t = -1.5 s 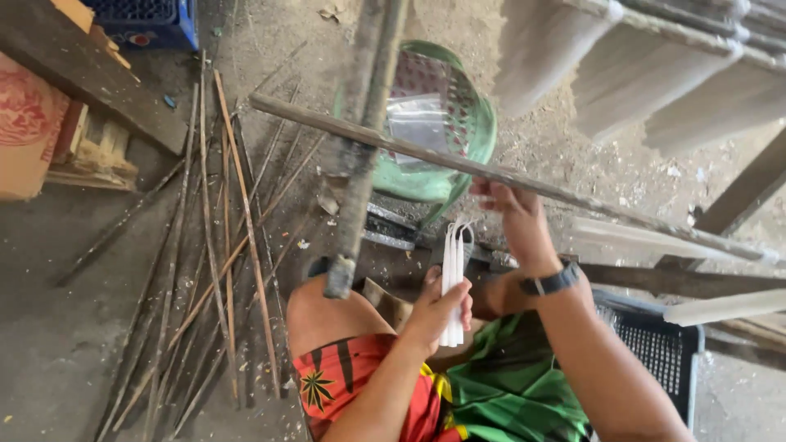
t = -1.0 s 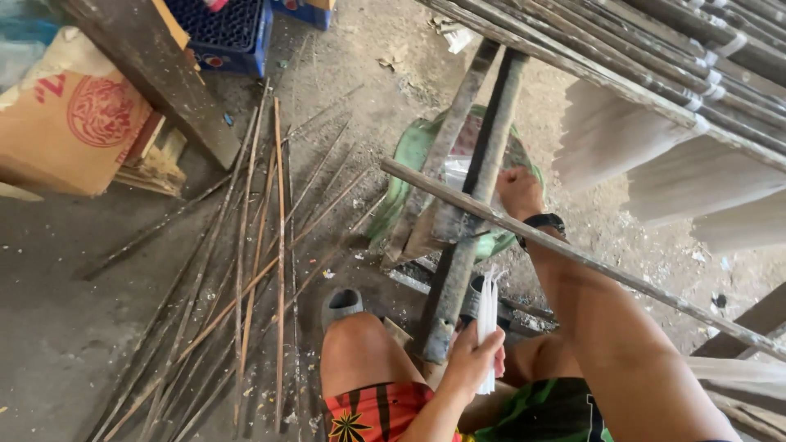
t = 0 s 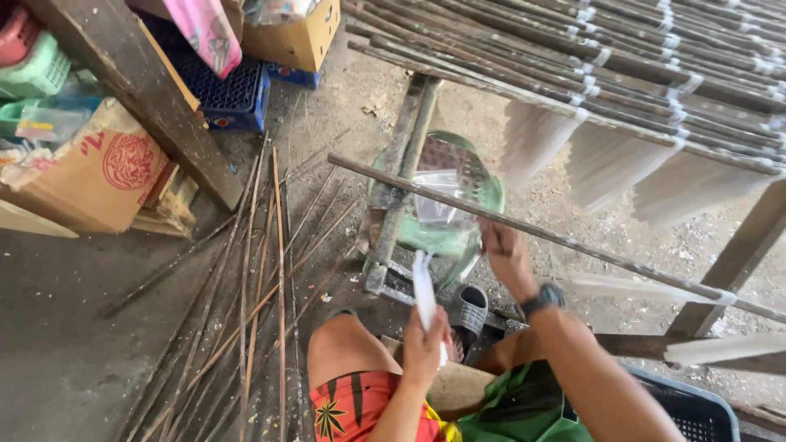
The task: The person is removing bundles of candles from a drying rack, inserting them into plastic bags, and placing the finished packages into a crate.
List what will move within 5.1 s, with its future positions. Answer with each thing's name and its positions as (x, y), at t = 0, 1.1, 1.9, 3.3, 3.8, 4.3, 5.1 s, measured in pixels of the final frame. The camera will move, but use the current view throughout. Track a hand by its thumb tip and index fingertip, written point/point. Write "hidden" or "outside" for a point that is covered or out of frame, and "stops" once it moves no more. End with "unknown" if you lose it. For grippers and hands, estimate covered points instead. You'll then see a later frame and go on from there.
bundle of white candles: (426, 304) (431, 346) (504, 374) (509, 429) (522, 403) outside outside
clear plastic bag: (473, 236) (524, 387) (525, 414) (547, 400) (528, 398) outside outside
left hand: (443, 314)/(446, 313) (449, 350)/(441, 344) (517, 407)/(513, 399) (508, 398)/(507, 414) (489, 401)/(512, 418) outside outside
right hand: (487, 232)/(480, 221) (570, 407)/(569, 416) (536, 429)/(543, 430) (528, 405)/(514, 394) outside outside/(588, 420) outside

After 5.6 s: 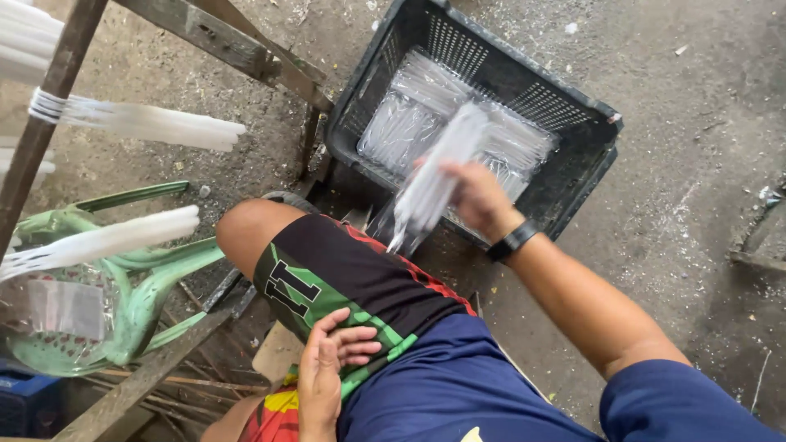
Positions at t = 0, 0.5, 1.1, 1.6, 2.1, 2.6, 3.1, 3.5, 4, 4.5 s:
bundle of white candles: (440, 169) (423, 119) (423, 140) (423, 140) hidden hidden hidden hidden hidden hidden
clear plastic bag: (434, 178) (421, 122) (424, 142) (424, 142) hidden hidden hidden hidden hidden hidden
bundle of white candles: (113, 241) (113, 241) (113, 241) (113, 241) (155, 293) (94, 397) outside outside (207, 365) (200, 349)
long wooden rod: (43, 123) (43, 123) (43, 123) (43, 123) (47, 237) (72, 191) (40, 200) (98, 166) stops
left hand: (326, 338)/(347, 314) (331, 317)/(354, 319) (321, 295)/(355, 308) (120, 326)/(100, 319) (100, 312)/(113, 289) outside/(47, 405) outside outside (182, 384)/(193, 382) (160, 369)/(179, 354)
right hand: (439, 170)/(421, 164) (425, 116)/(422, 113) (412, 141)/(425, 145) (284, 195)/(275, 194) outside outside outside outside (55, 430)/(93, 425) (26, 309)/(43, 306)

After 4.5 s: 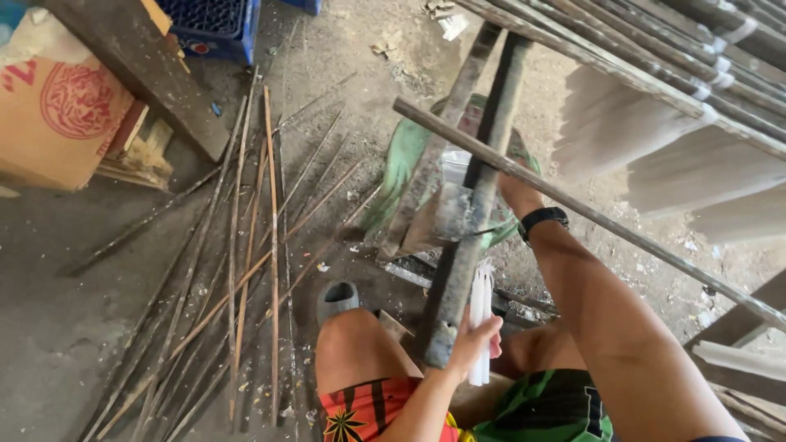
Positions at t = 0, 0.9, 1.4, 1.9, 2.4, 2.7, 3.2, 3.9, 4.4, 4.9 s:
bundle of white candles: (480, 324) (482, 324) (479, 322) (472, 322) (488, 383) (445, 361) (534, 409) (516, 434) outside (526, 441)
clear plastic bag: hidden (508, 186) (503, 188) (537, 322) outside (551, 428) (571, 437) outside (648, 441) (582, 429)
left hand: (502, 319)/(495, 320) (504, 321)/(499, 321) (501, 319)/(489, 306) (492, 318)/(495, 320) (528, 397)/(520, 407) (487, 369)/(470, 358) outside/(546, 433) outside outside (545, 423)/(546, 432)
right hand: (495, 163)/(493, 172) (519, 164)/(513, 165) (521, 148)/(516, 149) (567, 281)/(540, 279) outside outside (569, 435)/outside outside outside (567, 438)/(559, 431)

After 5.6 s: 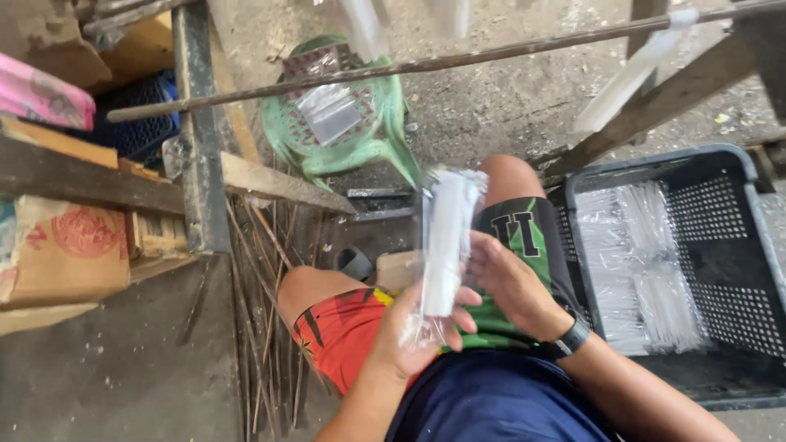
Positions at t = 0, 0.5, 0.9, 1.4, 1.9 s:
bundle of white candles: (445, 246) (496, 256) (528, 232) (562, 232) (687, 276)
clear plastic bag: (442, 258) (494, 263) (526, 239) (557, 235) (680, 281)
left hand: (421, 279)/(463, 277) (483, 304)/(477, 291) (503, 273)/(498, 265) (528, 273)/(520, 268) (558, 272)/(544, 265)
right hand: (487, 247)/(460, 242) (505, 251)/(490, 233) (545, 236)/(529, 221) (581, 232)/(566, 213) (692, 272)/(673, 261)

